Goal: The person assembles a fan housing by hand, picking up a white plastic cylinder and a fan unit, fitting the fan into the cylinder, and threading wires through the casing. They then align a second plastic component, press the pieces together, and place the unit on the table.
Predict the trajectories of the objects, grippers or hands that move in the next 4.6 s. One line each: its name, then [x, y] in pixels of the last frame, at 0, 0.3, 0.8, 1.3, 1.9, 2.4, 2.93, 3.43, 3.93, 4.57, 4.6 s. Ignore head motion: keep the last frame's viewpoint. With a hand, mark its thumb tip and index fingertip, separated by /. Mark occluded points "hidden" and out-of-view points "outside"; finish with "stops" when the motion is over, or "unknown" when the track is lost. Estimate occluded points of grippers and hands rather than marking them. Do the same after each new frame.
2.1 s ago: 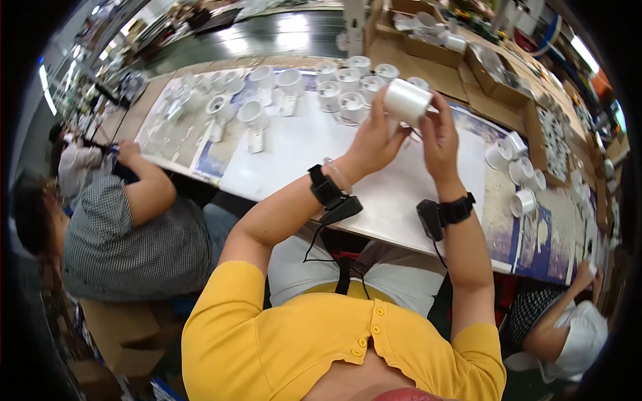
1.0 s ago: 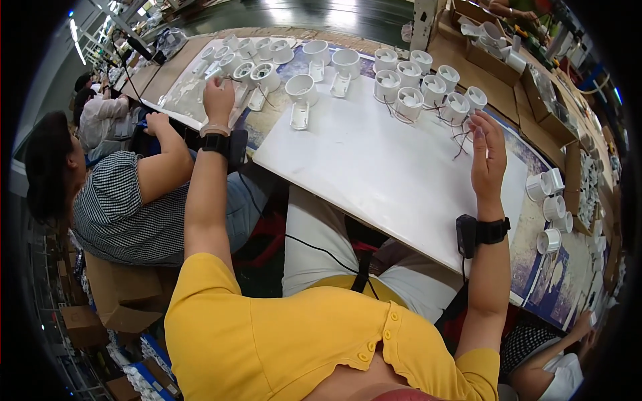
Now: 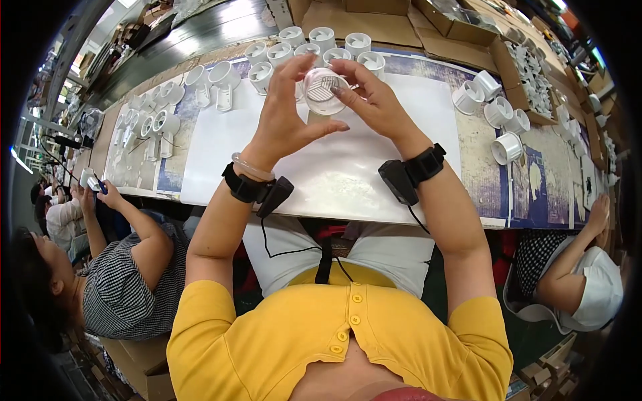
white cylindrical housing with grille and handle: [324, 91] [327, 85] [322, 84] [287, 65] [309, 112] [320, 101] [352, 133] [351, 146] [357, 146] stops
white fan unit with wires: [467, 97] [467, 97] [467, 97] [467, 97] [467, 97] [467, 97] [410, 79] [370, 41] stops
white fan unit with wires: [499, 111] [499, 111] [499, 111] [499, 111] [499, 111] [499, 111] [432, 97] [332, 84] [323, 79] stops
white fan unit with wires: [517, 121] [517, 121] [517, 121] [517, 121] [517, 121] [517, 121] [448, 79] [354, 59] [330, 55] stops
white fan unit with wires: [507, 148] [507, 148] [507, 148] [507, 148] [507, 148] [507, 148] [450, 121] [363, 99] stops
white fan unit with wires: [487, 84] [487, 84] [487, 84] [487, 84] [487, 84] [487, 84] [487, 84] [487, 84] [474, 72] [402, 60] [396, 61]
left hand: [344, 113]/[314, 56] [286, 67]/[338, 78] [291, 70]/[338, 82] [287, 71]/[289, 59] [320, 128]/[309, 94] [294, 94]/[312, 86] [344, 131]/[357, 117] [345, 145]/[363, 134] [350, 145]/[365, 134] stops
right hand: [338, 90]/[332, 65] [343, 86]/[336, 62] [313, 126]/[331, 89] [387, 63]/[375, 48] [404, 48]/[387, 40] [529, 110]/[536, 105] [451, 87]/[458, 75] [367, 67]/[375, 53] [475, 74]/[492, 72] [426, 62]/[430, 57] [418, 63]/[423, 60]

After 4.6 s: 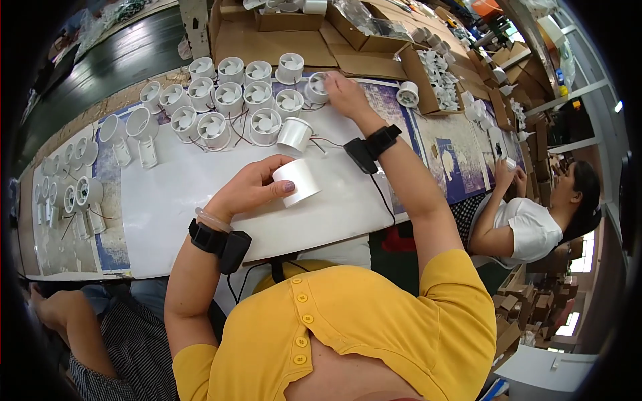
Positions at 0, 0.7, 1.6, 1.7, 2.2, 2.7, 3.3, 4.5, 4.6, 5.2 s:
white cylindrical housing with grille and handle: [296, 182] [292, 171] [243, 181] [272, 222] [289, 204] [261, 146] [236, 124] stops
white fan unit with wires: [294, 135] [294, 135] [294, 134] [294, 131] [316, 118] stops
white fan unit with wires: [407, 94] [399, 91] [276, 175] [276, 175] [263, 154] [223, 124] stops
white fan unit with green circuit board: hidden hidden [423, 128] [423, 128] [393, 123] [365, 120] [311, 116] [310, 125] [301, 127] [293, 151]
left hand: [294, 186]/[299, 167] [277, 163]/[288, 152] [202, 171]/[265, 156] [246, 219]/[295, 198] [286, 206]/[297, 187] [249, 138]/[259, 135] [207, 117]/[233, 110] [211, 127]/[224, 112] [213, 126]/[227, 111] [239, 152]/[233, 127]
right hand: [333, 81]/[336, 75] [394, 92]/[404, 81] [300, 148]/[298, 124] [304, 141]/[303, 118] [352, 98]/[350, 87] [363, 122]/[366, 95] [286, 121]/[304, 82] [279, 129]/[304, 87] [270, 135]/[294, 91] [276, 165]/[270, 118]

